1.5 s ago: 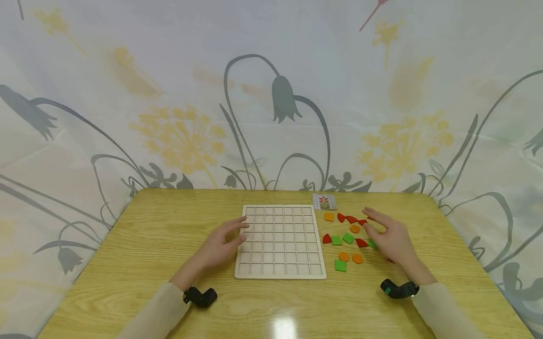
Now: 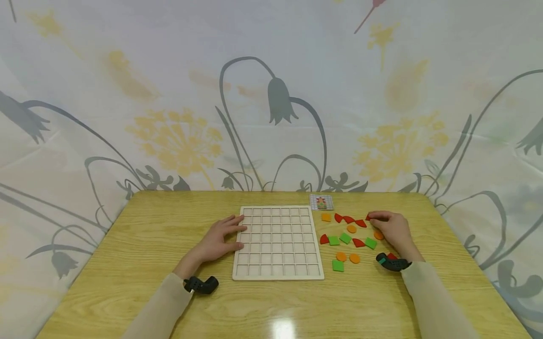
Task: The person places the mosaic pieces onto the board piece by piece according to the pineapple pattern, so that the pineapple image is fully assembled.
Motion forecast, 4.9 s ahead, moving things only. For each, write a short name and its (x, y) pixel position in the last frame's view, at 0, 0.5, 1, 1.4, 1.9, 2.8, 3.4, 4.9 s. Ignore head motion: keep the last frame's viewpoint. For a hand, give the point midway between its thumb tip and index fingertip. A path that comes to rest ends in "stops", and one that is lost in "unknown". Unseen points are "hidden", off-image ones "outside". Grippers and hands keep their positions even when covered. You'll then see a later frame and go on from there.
red triangle piece: (367, 218) (367, 217) (366, 218) (366, 218) (367, 219) (314, 218) (280, 219) (276, 221)
right hand: (370, 216) (367, 217) (367, 216) (366, 215) (366, 218) (313, 218) (279, 219) (277, 223)

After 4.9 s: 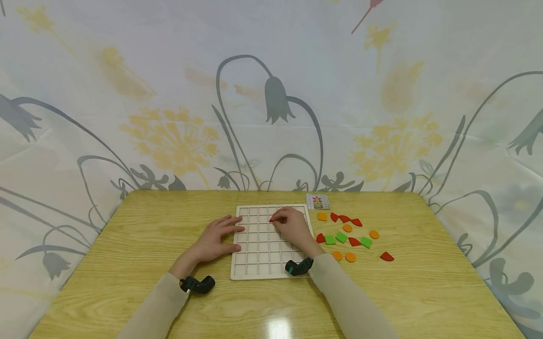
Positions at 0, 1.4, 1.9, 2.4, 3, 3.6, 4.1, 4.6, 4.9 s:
orange square piece: (322, 217) (322, 217) (322, 217) (322, 217) (322, 216) (319, 218) (299, 222) (279, 231) (275, 228)
right hand: (274, 222) (367, 222) (366, 221) (352, 217) (322, 217) (318, 217) (298, 223) (279, 231) (275, 230)

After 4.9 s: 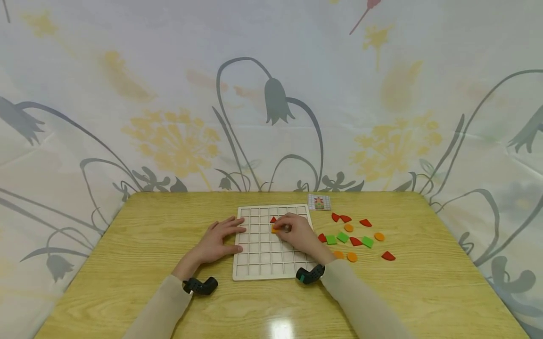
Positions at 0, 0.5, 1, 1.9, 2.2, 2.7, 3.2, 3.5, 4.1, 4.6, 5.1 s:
right hand: (276, 230) (276, 230) (276, 230) (277, 228) (277, 228) (303, 214) (356, 213) (364, 217) (364, 220) (364, 222) (360, 215)

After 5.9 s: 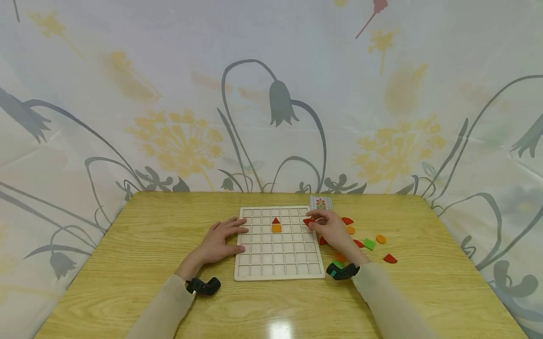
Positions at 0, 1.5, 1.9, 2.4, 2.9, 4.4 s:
red quarter-circle piece: (308, 221) (286, 228) stops
right hand: (309, 220) (288, 227) (290, 225) (310, 214) (344, 214) (350, 217)

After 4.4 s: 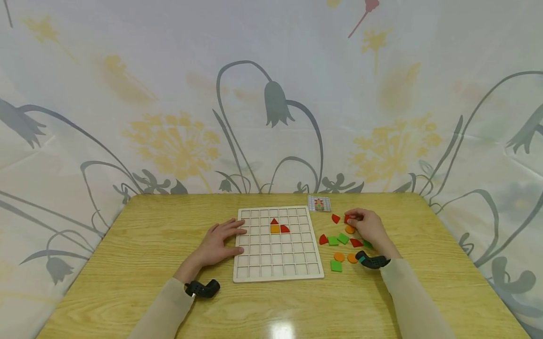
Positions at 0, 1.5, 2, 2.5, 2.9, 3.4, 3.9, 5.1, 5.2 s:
red quarter-circle piece: (285, 229) (285, 229) (285, 229) (284, 228) (284, 228) (284, 226) (290, 218) (285, 228) (285, 228)
right hand: (348, 217) (345, 213) (298, 222) (286, 229) (286, 229) (285, 228) (287, 221) (316, 211) (328, 209)

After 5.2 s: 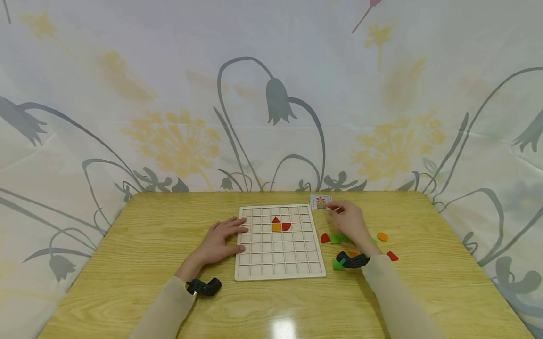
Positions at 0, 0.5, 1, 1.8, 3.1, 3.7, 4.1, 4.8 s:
red quarter-circle piece: (349, 218) (349, 218) (351, 217) (311, 217) (266, 226) stops
right hand: (329, 208) (353, 215) (351, 217) (313, 218) (268, 225) (269, 225) (271, 222) (283, 218)

